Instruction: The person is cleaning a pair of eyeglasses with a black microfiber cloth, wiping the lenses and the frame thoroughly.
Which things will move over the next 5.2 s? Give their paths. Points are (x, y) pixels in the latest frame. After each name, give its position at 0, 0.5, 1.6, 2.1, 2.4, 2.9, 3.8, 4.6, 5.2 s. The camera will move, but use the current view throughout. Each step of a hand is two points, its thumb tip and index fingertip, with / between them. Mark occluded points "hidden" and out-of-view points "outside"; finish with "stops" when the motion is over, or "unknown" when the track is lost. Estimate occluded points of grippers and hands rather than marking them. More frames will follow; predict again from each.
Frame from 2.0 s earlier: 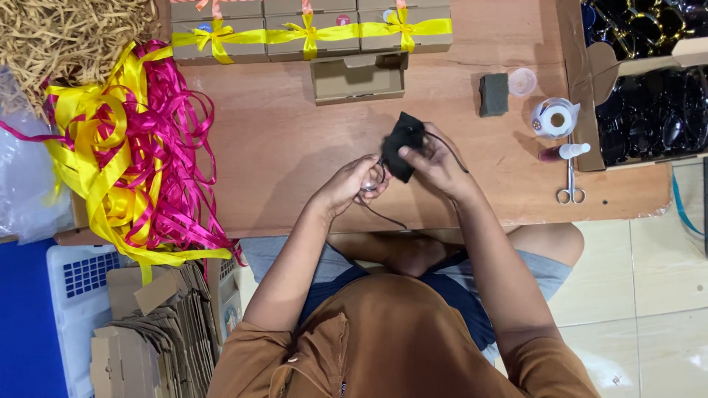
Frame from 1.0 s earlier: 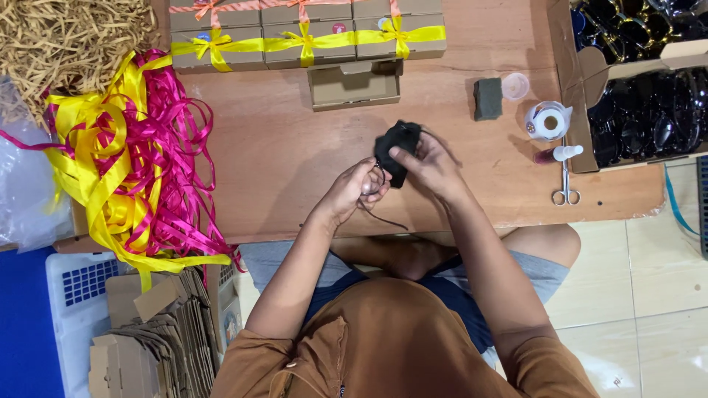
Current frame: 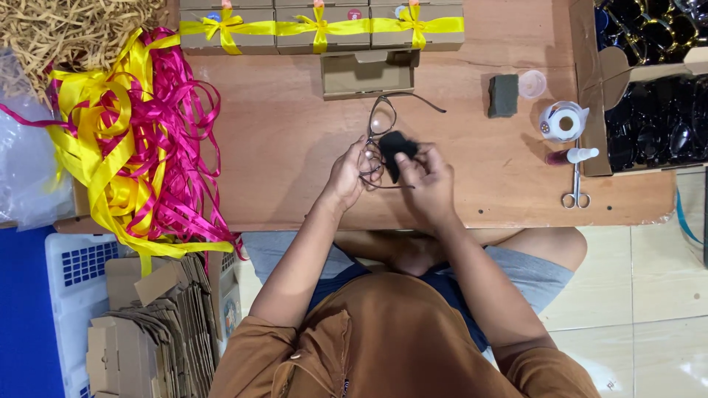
thin-framed eyeglasses: (374, 139) (382, 142) (372, 135) (378, 139) (389, 147) (382, 143) (380, 143) stops
black microfiber cloth: (396, 151) (383, 159) (400, 150) (385, 155) (385, 168) (386, 168) (393, 176) (390, 159) (384, 167)
left hand: (361, 135)/(373, 154) (370, 142)/(380, 143) (359, 131)/(377, 136) (375, 142)/(378, 143) (386, 150)/(387, 151) (380, 147)/(381, 147) (376, 142)/(379, 145) (369, 143)/(375, 143) (367, 143)/(373, 144)
right hand: (399, 155)/(405, 149) (379, 159)/(399, 135) (399, 160)/(403, 156) (389, 166)/(395, 155) (385, 165)/(393, 154) (387, 164)/(392, 151) (395, 157)/(402, 147) (394, 159)/(398, 153) (381, 173)/(399, 147)

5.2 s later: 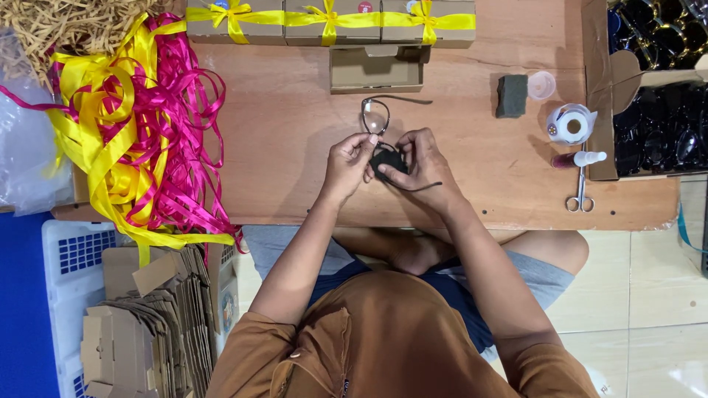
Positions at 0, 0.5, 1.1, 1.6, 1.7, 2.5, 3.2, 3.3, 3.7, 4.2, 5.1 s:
thin-framed eyeglasses: (379, 139) (381, 143) (385, 150) (385, 151) (385, 150) (385, 156) (387, 158) (387, 158) (384, 158) (383, 155) (381, 147)
black microfiber cloth: (388, 164) (415, 152) (388, 132) (386, 126) (385, 130) (399, 129) (431, 112) (424, 117) (398, 133) (402, 127) (399, 121)
left hand: (372, 139)/(378, 139) (376, 140)/(381, 145) (381, 150)/(379, 156) (380, 153)/(379, 154) (379, 155)/(378, 155) (382, 156)/(382, 158) (384, 157)/(384, 164) (383, 157)/(383, 164) (380, 152)/(380, 161) (379, 151)/(378, 159) (375, 143)/(376, 152)
right hand: (385, 170)/(404, 144) (412, 149)/(420, 144) (397, 141)/(391, 133) (398, 133)/(396, 124) (393, 139)/(390, 132) (416, 131)/(412, 126) (445, 115)/(449, 111) (441, 123)/(442, 116) (421, 123)/(412, 119) (433, 116)/(417, 106) (394, 143)/(393, 135)

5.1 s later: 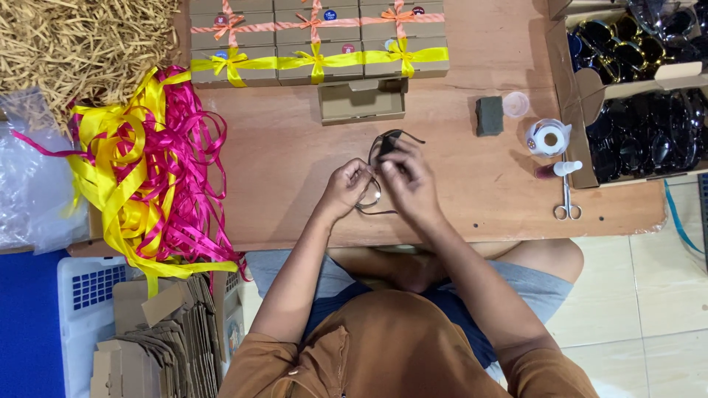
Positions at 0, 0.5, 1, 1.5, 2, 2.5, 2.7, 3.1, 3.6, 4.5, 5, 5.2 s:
black microfiber cloth: (387, 148) (386, 155) (384, 155) (383, 156) (375, 156) (384, 155) (384, 154) (381, 145) (377, 158) (377, 161) (377, 163) (391, 149)
right hand: (385, 168)/(383, 161) (391, 155)/(415, 121) (381, 167)/(387, 133) (393, 146)/(391, 140) (378, 148)/(386, 138) (383, 151)/(388, 137) (385, 153)/(389, 142) (376, 157)/(381, 142) (375, 172)/(376, 168) (372, 172)/(371, 167) (399, 157)/(389, 143) (408, 150)/(403, 139)

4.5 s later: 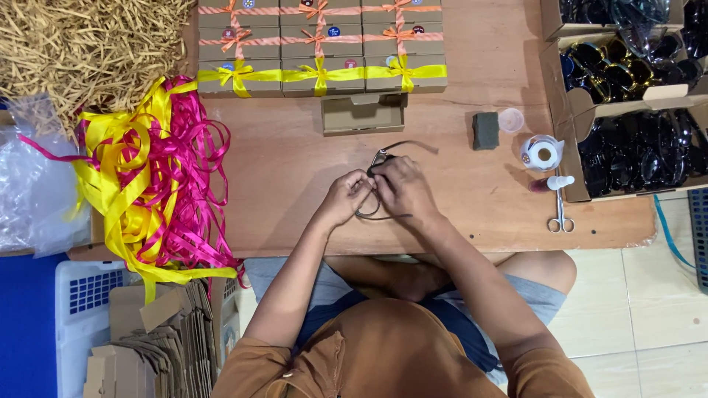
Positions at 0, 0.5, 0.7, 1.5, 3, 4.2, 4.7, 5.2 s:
black microfiber cloth: (379, 167) (379, 169) (393, 155) (394, 153) (394, 173) (388, 178) (383, 189) (392, 175)
left hand: (368, 183)/(372, 186) (372, 182)/(375, 186) (372, 180)/(374, 185) (370, 181)/(374, 181) (371, 177)/(375, 176) (372, 172)/(377, 171) (370, 170)/(376, 169) (365, 167)/(371, 166)
right hand: (374, 177)/(373, 172) (400, 163)/(391, 149) (410, 156)/(405, 146) (389, 171)/(389, 168) (405, 170)/(402, 161) (385, 183)/(388, 179) (382, 198)/(385, 197) (393, 184)/(395, 182)

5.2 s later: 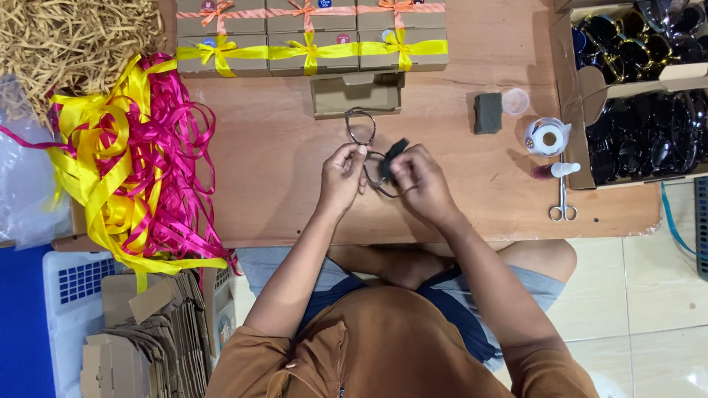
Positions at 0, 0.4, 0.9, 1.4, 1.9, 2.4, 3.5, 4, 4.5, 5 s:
thin-framed eyeglasses: (368, 149) (375, 150) (369, 147) (365, 146) (371, 149) (381, 153) (376, 162) (378, 167) (383, 171) (382, 173)
black microfiber cloth: (392, 159) (390, 166) (383, 176) (382, 175) (393, 165) (405, 167) (393, 148) (379, 141) (401, 140) (394, 145)
left hand: (363, 150)/(369, 148) (371, 154)/(373, 152) (367, 146)/(370, 146) (361, 147)/(365, 149) (367, 152)/(369, 155) (377, 155)/(381, 159) (370, 161)/(373, 165) (372, 170)/(372, 173) (377, 171)/(381, 176) (378, 171)/(381, 175)
right hand: (393, 168)/(395, 167) (402, 161)/(393, 160) (403, 159)/(386, 157) (392, 171)/(386, 173) (390, 169)/(388, 160) (395, 158)/(396, 172) (396, 155)/(392, 143) (382, 148)/(390, 140) (409, 143)/(411, 132) (406, 147)/(401, 138)

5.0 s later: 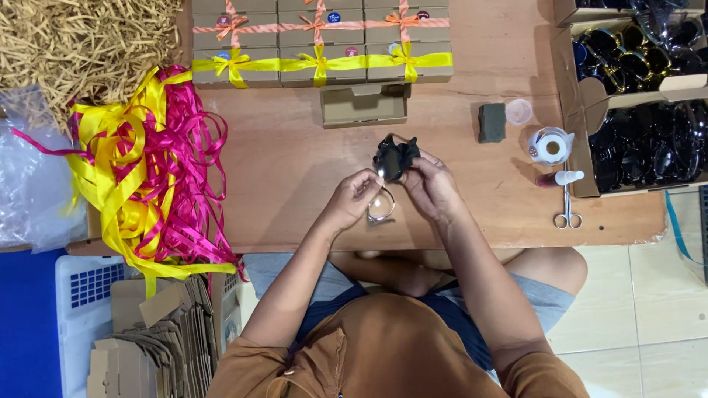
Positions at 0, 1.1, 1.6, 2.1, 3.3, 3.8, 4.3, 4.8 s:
thin-framed eyeglasses: (383, 185) (383, 180) (385, 182) (387, 182) (387, 179) (391, 186) (386, 173) (380, 163)
black microfiber cloth: (395, 157) (416, 153) (393, 168) (422, 152) (396, 173) (395, 164) (414, 159) (392, 179)
left hand: (379, 182)/(382, 187) (380, 181)/(379, 186) (379, 187)/(378, 187) (381, 181)/(383, 185) (383, 178)/(385, 185) (385, 185)/(386, 189) (382, 172)/(385, 175) (372, 163)/(379, 165)
right hand: (406, 160)/(401, 151) (417, 160)/(415, 156) (389, 179)/(390, 172) (421, 157)/(421, 151) (402, 173)/(395, 162) (399, 158)/(410, 129) (419, 147)/(427, 145) (402, 188)/(400, 182)

